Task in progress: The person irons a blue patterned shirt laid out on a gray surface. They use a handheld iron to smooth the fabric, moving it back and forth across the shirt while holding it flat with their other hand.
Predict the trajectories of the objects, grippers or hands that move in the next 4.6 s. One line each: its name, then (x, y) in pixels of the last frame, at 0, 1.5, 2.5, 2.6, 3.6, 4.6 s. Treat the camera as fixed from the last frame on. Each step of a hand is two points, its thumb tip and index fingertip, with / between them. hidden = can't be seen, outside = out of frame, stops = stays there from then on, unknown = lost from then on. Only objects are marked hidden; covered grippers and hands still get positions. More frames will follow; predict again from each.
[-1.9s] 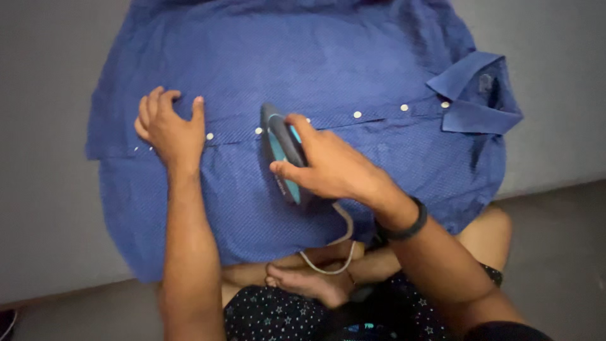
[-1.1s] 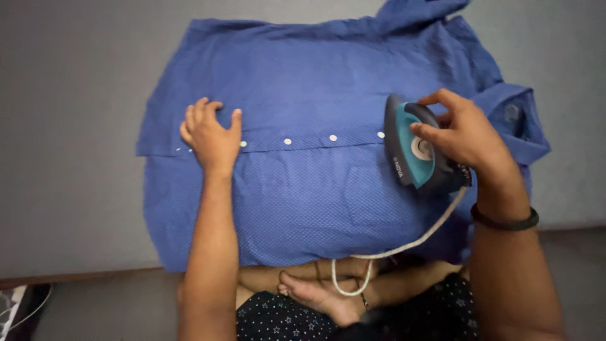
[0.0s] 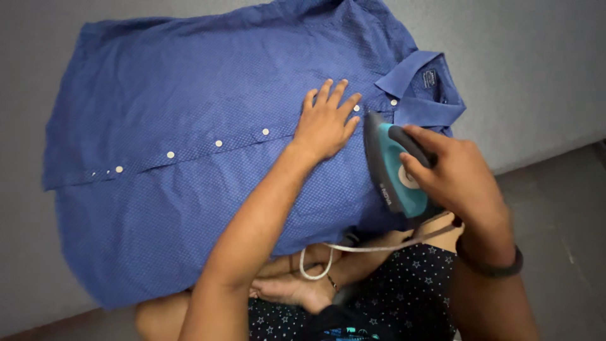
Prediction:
teal and gray clothes iron: (404, 170) (392, 136) (391, 145) (392, 144) (417, 177) (405, 168)
left hand: (357, 120)/(355, 92) (335, 113)/(292, 78) (146, 128)/(90, 122) stops
right hand: (402, 158)/(405, 126) (381, 132)/(396, 97) (394, 133)/(402, 112) (392, 130)/(395, 99) (409, 164)/(399, 126) (409, 146)/(409, 121)

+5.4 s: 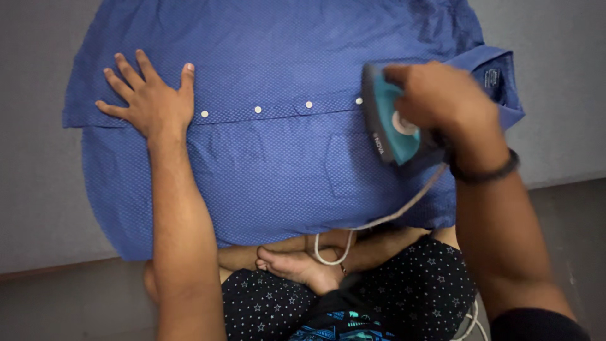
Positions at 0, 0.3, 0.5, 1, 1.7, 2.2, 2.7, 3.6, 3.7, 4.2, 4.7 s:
teal and gray clothes iron: (398, 118) (401, 135) (396, 126) (437, 180) (449, 127) (454, 140) (449, 146) (457, 156) (458, 164) (461, 182) (464, 177)
left hand: (189, 68)/(136, 53) (190, 71)/(137, 54) (187, 68)/(134, 53) (185, 69)/(131, 53) (186, 71)/(131, 55) (174, 66)/(121, 52) (349, 93)/(346, 65) (422, 100)/(421, 61) (418, 106)/(424, 70) (423, 115)/(452, 104) (417, 118)/(457, 99)
right hand: (402, 98)/(385, 63) (404, 111)/(392, 80) (398, 110)/(388, 80) (441, 160)/(445, 120) (464, 106)/(449, 75) (463, 123)/(449, 90) (451, 122)/(458, 101) (460, 134)/(468, 110) (460, 143)/(465, 125) (463, 163)/(480, 136) (471, 157)/(482, 129)

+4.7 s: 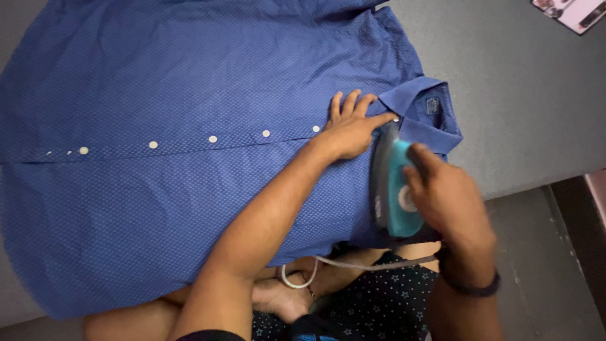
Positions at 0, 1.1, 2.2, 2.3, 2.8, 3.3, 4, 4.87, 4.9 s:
teal and gray clothes iron: (402, 188) (389, 148) (379, 147) (382, 154) (400, 117) (292, 83) (258, 82) (247, 79) (247, 79)
left hand: (362, 134)/(394, 117) (354, 133)/(362, 87) (348, 126)/(361, 89) (351, 119)/(357, 91) (315, 79)/(291, 48) (112, 80)/(54, 58) (121, 83)/(71, 62) stops
right hand: (406, 169)/(414, 144) (379, 124)/(380, 103) (377, 124)/(375, 106) (374, 135)/(376, 112) (393, 105)/(403, 80) (272, 81)/(285, 59) (238, 84)/(252, 56) (231, 88)/(239, 56) (232, 89)/(239, 56)

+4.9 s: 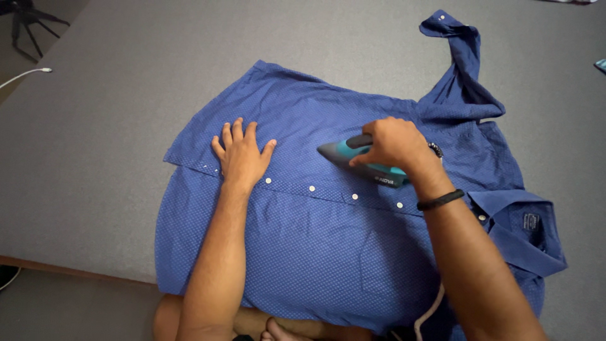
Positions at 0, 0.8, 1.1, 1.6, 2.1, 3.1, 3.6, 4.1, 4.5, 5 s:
teal and gray clothes iron: (370, 160) (366, 150) (361, 153) (358, 144) (354, 141) (350, 134) (346, 133) (348, 125) (343, 125) (343, 128)
right hand: (355, 165)/(368, 141) (345, 142)/(366, 127) (344, 153)/(362, 132) (339, 138)/(362, 123) (334, 136)/(354, 121) (327, 125)/(339, 116) (323, 125)/(341, 114) (324, 109)/(340, 104) (319, 111)/(340, 108) (324, 122)/(342, 105)

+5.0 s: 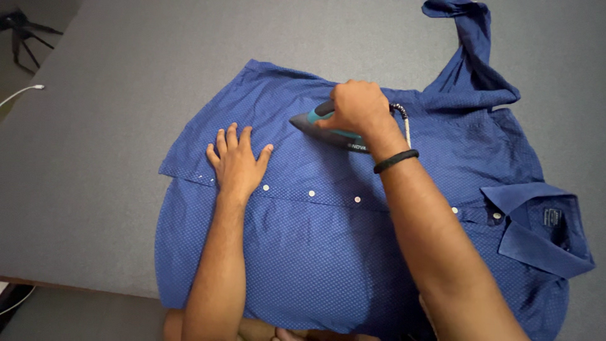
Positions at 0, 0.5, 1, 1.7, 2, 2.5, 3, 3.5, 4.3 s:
teal and gray clothes iron: (339, 128) (343, 124) (362, 135) (399, 148) (403, 144) (402, 142) (398, 135) (383, 154) (373, 155)
left hand: (270, 148)/(246, 128) (266, 147)/(244, 129) (268, 147)/(244, 129) (272, 148)/(249, 129) (270, 147)/(247, 129) (285, 150)/(277, 135) (289, 153)/(281, 136) (283, 144)/(278, 137) (288, 147)/(282, 135)
right hand: (320, 123)/(337, 105) (325, 119)/(342, 103) (338, 124)/(354, 109) (379, 144)/(403, 127) (383, 138)/(403, 124) (378, 136)/(405, 125) (371, 120)/(401, 117) (356, 147)/(387, 134) (344, 149)/(359, 136)

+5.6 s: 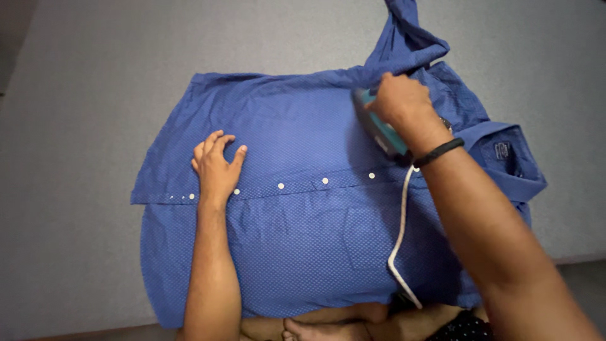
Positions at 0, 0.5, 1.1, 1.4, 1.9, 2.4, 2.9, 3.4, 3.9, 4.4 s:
teal and gray clothes iron: (388, 123) (413, 125) (470, 114) (457, 195) (451, 184) (457, 199) (453, 202) (449, 198) (451, 205) (454, 206)
left hand: (247, 150)/(235, 139) (243, 152)/(231, 141) (248, 150)/(237, 139) (247, 150)/(236, 140) (399, 253)/(384, 227) (434, 308)/(435, 300) (417, 169)/(424, 144) (417, 170)/(424, 145) (420, 165)/(425, 148) (420, 166)/(427, 150)
right hand: (367, 108)/(387, 89) (399, 116)/(411, 96) (463, 99)/(467, 75) (451, 168)/(446, 153) (446, 158)/(444, 150) (451, 174)/(454, 164) (443, 178)/(448, 165) (441, 176)/(447, 166) (444, 181)/(447, 167) (445, 183)/(450, 171)

